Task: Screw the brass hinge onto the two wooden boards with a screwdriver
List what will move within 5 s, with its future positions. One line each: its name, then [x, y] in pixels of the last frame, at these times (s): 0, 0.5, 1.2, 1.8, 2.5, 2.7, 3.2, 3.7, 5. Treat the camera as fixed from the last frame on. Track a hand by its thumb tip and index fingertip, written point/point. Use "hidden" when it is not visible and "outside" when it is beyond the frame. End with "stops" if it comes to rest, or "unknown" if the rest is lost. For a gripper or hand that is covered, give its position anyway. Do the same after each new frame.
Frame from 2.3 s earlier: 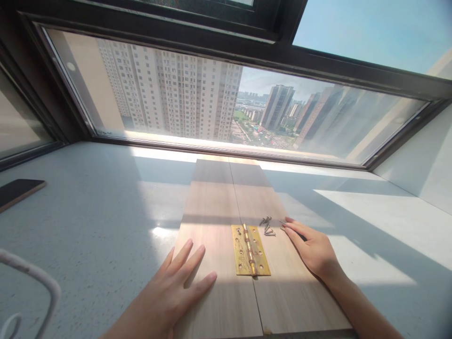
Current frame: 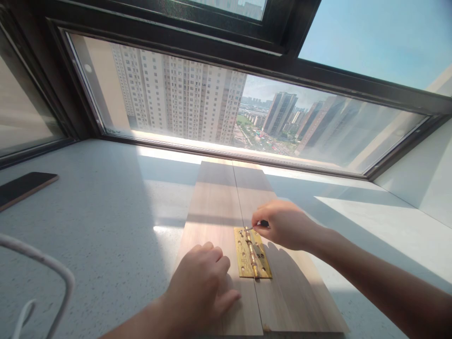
small black-handled screwdriver: [258, 224] [245, 228] hidden hidden hidden hidden hidden hidden hidden
left hand: [235, 295]/[222, 283] [242, 283]/[226, 266] [237, 274]/[225, 268] [241, 283]/[225, 280] [211, 215]/[210, 234] [208, 213]/[209, 229] [217, 226]/[217, 230] [211, 211]/[213, 235] [214, 215]/[200, 240]

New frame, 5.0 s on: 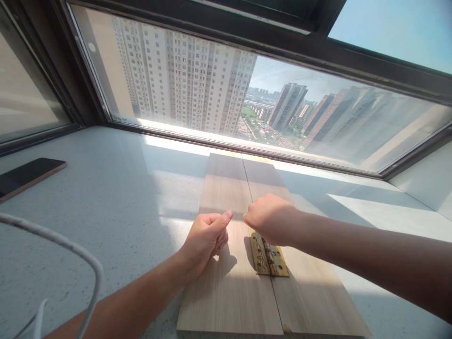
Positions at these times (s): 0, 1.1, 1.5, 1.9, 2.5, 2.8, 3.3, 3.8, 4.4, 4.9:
left hand: [233, 211]/[218, 237] [187, 177]/[190, 174] [177, 169]/[179, 168] [193, 181]/[195, 182] [200, 176]/[212, 185] [212, 191]/[212, 191] [208, 182]/[206, 194] [203, 175]/[212, 193] [216, 194]/[211, 206] [225, 267]/[220, 230]
right hand: [268, 230]/[261, 230] [274, 227]/[268, 231] [273, 223]/[269, 230] [275, 224]/[269, 230] [274, 220]/[272, 229] [276, 221]/[272, 229] [277, 222]/[272, 229] [275, 222]/[272, 230] [275, 223]/[271, 230] [275, 227]/[272, 233]

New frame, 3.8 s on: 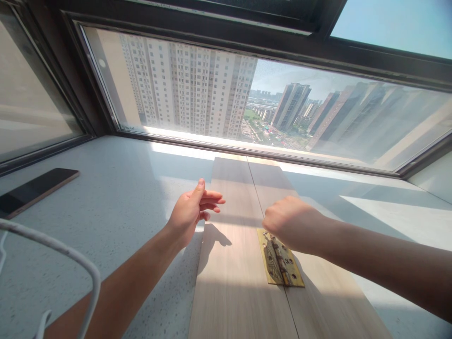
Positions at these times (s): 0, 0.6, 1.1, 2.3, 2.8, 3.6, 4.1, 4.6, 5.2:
left hand: [209, 180]/[219, 198] [223, 199]/[218, 212] [235, 276]/[228, 236] [216, 297]/[227, 276] [229, 308]/[233, 288] [227, 241]/[244, 238] [219, 205]/[223, 216] [290, 313]/[288, 313] outside
right hand: [286, 228]/[283, 236] [286, 228]/[282, 236] [286, 233]/[283, 239] [284, 237]/[279, 241] [285, 239]/[279, 241] [285, 241]/[278, 240] [285, 231]/[281, 237] [284, 241]/[276, 237] [281, 232]/[279, 232]

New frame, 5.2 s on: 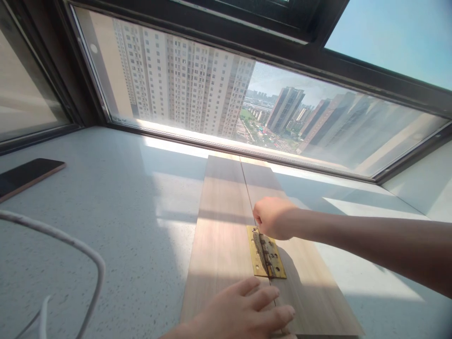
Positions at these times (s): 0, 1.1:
left hand: outside [213, 290]/[220, 262]

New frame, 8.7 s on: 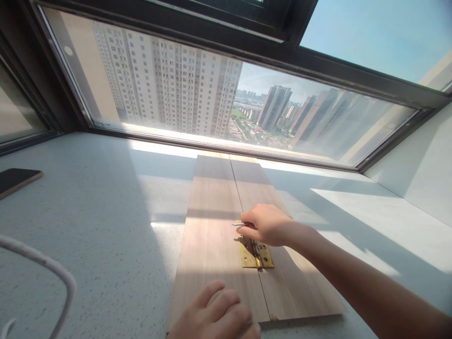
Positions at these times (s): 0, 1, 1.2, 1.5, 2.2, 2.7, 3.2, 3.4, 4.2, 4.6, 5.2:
small black-handled screwdriver: [244, 224] [297, 304] [297, 305] [296, 268] [282, 226] [284, 227] [281, 230] [303, 246] [302, 247] [274, 239] [275, 238]
left hand: [252, 318]/[250, 327] [244, 330]/[242, 294] [244, 332]/[242, 293] [244, 330]/[242, 293] [243, 327]/[242, 291] [239, 331]/[239, 298] [239, 324]/[239, 298] [233, 309]/[238, 297] stops
right hand: [239, 229]/[252, 233] [294, 292]/[279, 273] [293, 296]/[280, 275] [291, 261]/[298, 271] [276, 223]/[280, 231] [277, 222]/[281, 232] [282, 230]/[282, 237] [296, 238]/[300, 252] [299, 235]/[308, 255] [270, 236]/[281, 245] [273, 234]/[286, 243]

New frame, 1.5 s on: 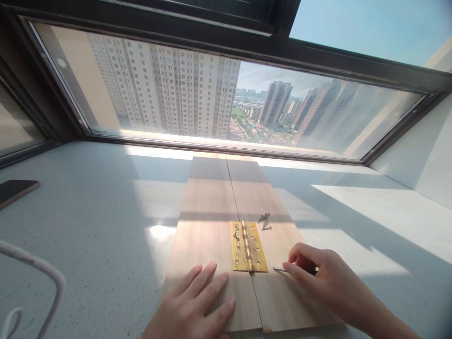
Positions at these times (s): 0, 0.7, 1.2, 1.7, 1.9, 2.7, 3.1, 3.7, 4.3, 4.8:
small black-handled screwdriver: [291, 270] [276, 226] [278, 227] [275, 231] [299, 247] [298, 247] [268, 240] [268, 239] [274, 236] [264, 222]
left hand: [231, 338]/[231, 298] [231, 335]/[231, 297] outside/[228, 303] [226, 332]/[228, 304] [220, 316]/[227, 303] [219, 316]/[225, 305] [220, 316]/[226, 305] [219, 315]/[227, 304] [219, 314]/[228, 303] [219, 308]/[228, 302]
right hand: [286, 263]/[293, 273] [270, 223]/[275, 231] [271, 222]/[275, 232] [276, 230]/[277, 237] [291, 238]/[296, 252] [294, 235]/[305, 256] [264, 237]/[275, 246] [267, 235]/[279, 244] [276, 234]/[285, 240] [260, 219]/[266, 229]

